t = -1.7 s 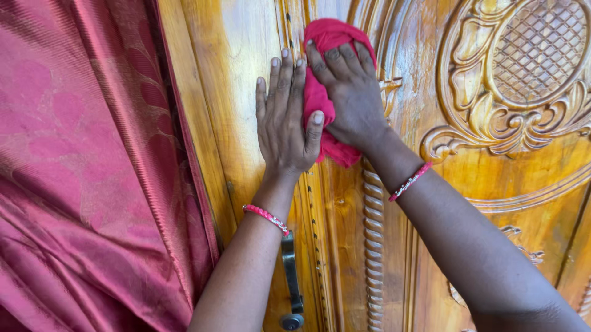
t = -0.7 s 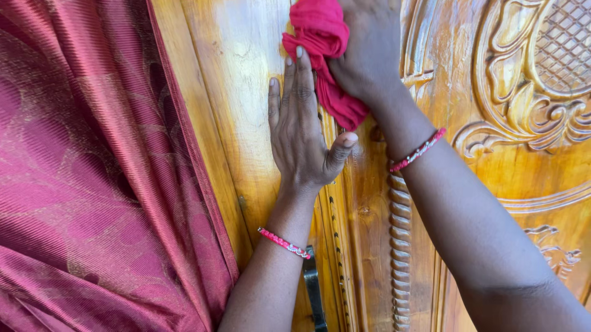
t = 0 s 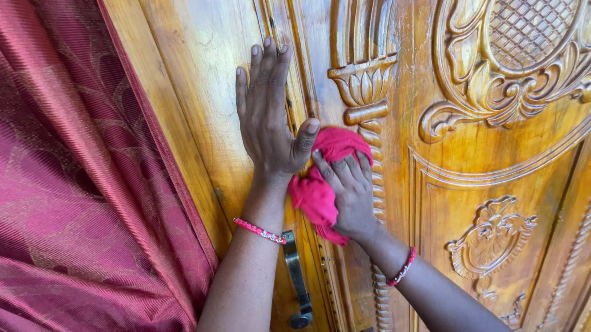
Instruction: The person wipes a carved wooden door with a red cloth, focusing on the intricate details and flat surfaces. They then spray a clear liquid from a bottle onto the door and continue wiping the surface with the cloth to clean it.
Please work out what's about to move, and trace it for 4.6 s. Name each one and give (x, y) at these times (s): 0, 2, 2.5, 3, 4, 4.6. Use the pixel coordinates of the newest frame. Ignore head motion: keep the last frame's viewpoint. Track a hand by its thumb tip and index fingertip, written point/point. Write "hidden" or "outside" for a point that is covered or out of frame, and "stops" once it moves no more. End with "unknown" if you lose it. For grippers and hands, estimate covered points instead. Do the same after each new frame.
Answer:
red cloth: (325, 180) outside (312, 74) (331, 200) outside outside
left hand: (316, 120)/(281, 48) (333, 130)/(265, 55) (326, 132)/(264, 56) (327, 132)/(270, 57) (333, 39)/outside outside
right hand: (309, 195)/(317, 150) outside (292, 82)/(304, 14) (320, 208)/(323, 160) outside outside

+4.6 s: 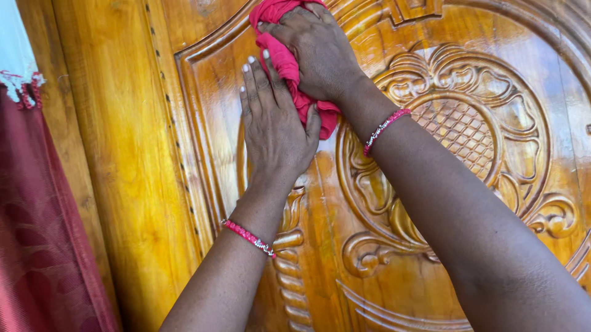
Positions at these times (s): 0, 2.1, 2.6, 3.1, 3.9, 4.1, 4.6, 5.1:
red cloth: (288, 66) hidden (443, 9) (460, 13) (565, 44) (578, 51) outside outside
left hand: (315, 107)/(264, 60) (464, 59)/(436, 6) (466, 60)/(435, 8) (471, 67)/(442, 7) (550, 86)/(519, 26) (569, 87)/(533, 30) outside/(567, 54) (572, 130)/(559, 99)

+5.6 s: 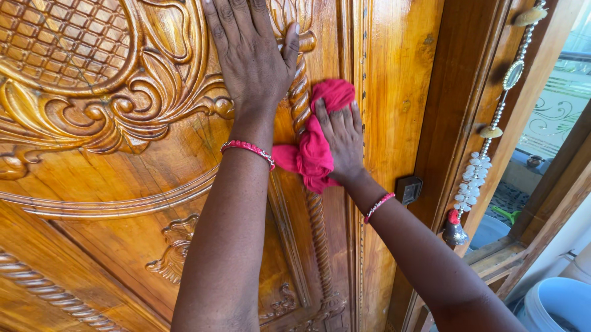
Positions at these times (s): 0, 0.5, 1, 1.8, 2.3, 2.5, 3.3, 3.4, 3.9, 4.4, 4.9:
red cloth: (316, 140) (317, 190) (314, 83) (379, 116) (371, 174) (375, 147) (445, 228) (458, 251) outside outside outside
left hand: (295, 19)/outside (295, 19)/outside (296, 17)/outside (310, 32)/outside (334, 50)/(315, 2) (333, 53)/(316, 4) (335, 85)/(317, 31) (336, 106)/(319, 45) (362, 234)/(359, 204) outside outside
right hand: (304, 144)/(321, 98) (310, 191)/(326, 154) (297, 76)/(309, 31) (367, 105)/(412, 71) (358, 165)/(401, 142) (361, 136)/(408, 112) (425, 227)/(441, 208) (431, 240)/(447, 225) outside outside outside

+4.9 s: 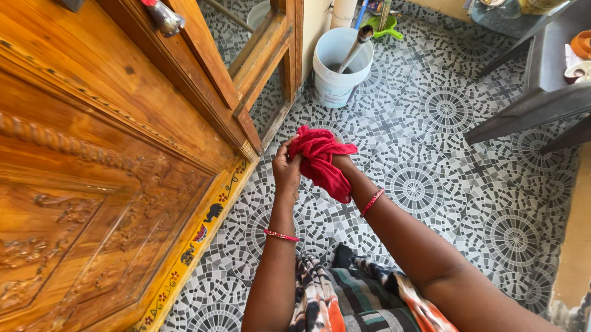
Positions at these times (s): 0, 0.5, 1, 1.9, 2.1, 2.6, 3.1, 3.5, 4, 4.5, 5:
red cloth: (321, 160) (296, 194) (302, 188) (305, 188) (303, 189) (305, 201) (316, 198) (314, 212) (187, 201) outside outside
clear spray bottle: hidden (301, 169) (301, 169) (302, 171) (302, 168) (297, 172) (304, 170) (306, 146) (183, 125) outside outside
left hand: (301, 150)/(298, 135) (280, 183)/(285, 180) (292, 176)/(293, 186) (300, 178)/(296, 179) (299, 179)/(296, 179) (303, 188)/(284, 176) (316, 176)/(297, 168) (328, 166)/(291, 151) (212, 150)/(167, 136) outside unknown
right hand: (308, 150)/(306, 149) (320, 166)/(323, 162) (314, 172)/(317, 169) (308, 174)/(306, 172) (308, 172)/(307, 170) (304, 174)/(302, 171) (307, 161)/(305, 149) (319, 120)/(322, 87) (182, 111)/(193, 45) unknown

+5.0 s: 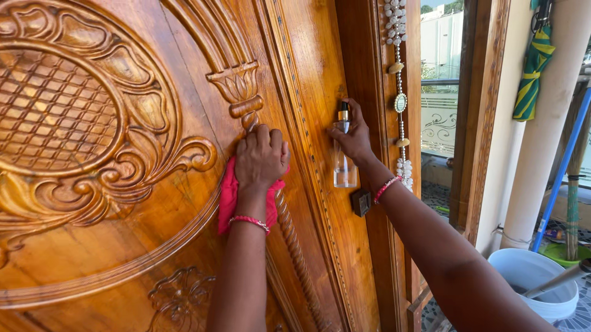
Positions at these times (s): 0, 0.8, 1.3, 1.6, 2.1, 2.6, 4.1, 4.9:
red cloth: (242, 196) (247, 195) (248, 196) (246, 198) (246, 197) (246, 196) (243, 222) outside
clear spray bottle: (344, 148) (351, 141) (349, 99) (341, 62) (334, 15) outside (241, 109) outside
left hand: (284, 139)/(271, 137) (283, 139)/(271, 140) (282, 139)/(269, 136) (283, 139)/(270, 138) (282, 138)/(270, 140) (283, 140)/(271, 142) (266, 169)/(253, 166) outside
right hand: (330, 130)/(343, 100) (332, 123)/(343, 93) (329, 83)/(341, 43) (317, 44)/outside outside outside (196, 101)/(173, 43) unknown

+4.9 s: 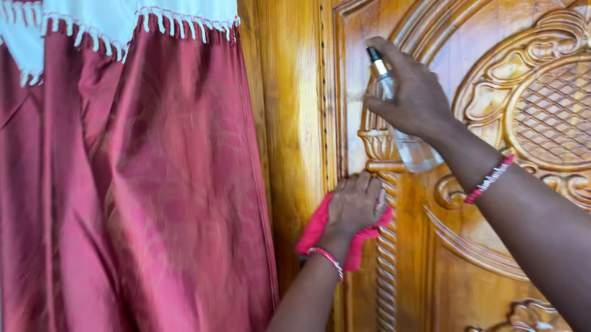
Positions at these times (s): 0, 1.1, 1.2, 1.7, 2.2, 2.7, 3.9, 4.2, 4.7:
red cloth: (334, 232) (329, 229) (329, 229) (329, 230) (330, 231) (329, 228) (326, 266) (326, 276) (327, 304)
clear spray bottle: (402, 115) (329, 58) (327, 57) (319, 58) (318, 63) (313, 85) (323, 184) (331, 212) (342, 246)
left hand: (382, 191)/(374, 184) (383, 197)/(374, 190) (382, 197)/(373, 189) (383, 199)/(372, 196) (383, 199)/(371, 196) (384, 200)/(373, 195) (386, 245)/(381, 215) (383, 255)/(382, 229) (382, 271)/(380, 250)
right hand: (368, 100)/(373, 41) (301, 41)/(308, 9) (301, 42)/(303, 6) (299, 51)/(290, 10) (301, 56)/(288, 15) (296, 78)/(277, 41) (298, 174)/(280, 143) (300, 201)/(289, 177) (307, 240)/(293, 210)

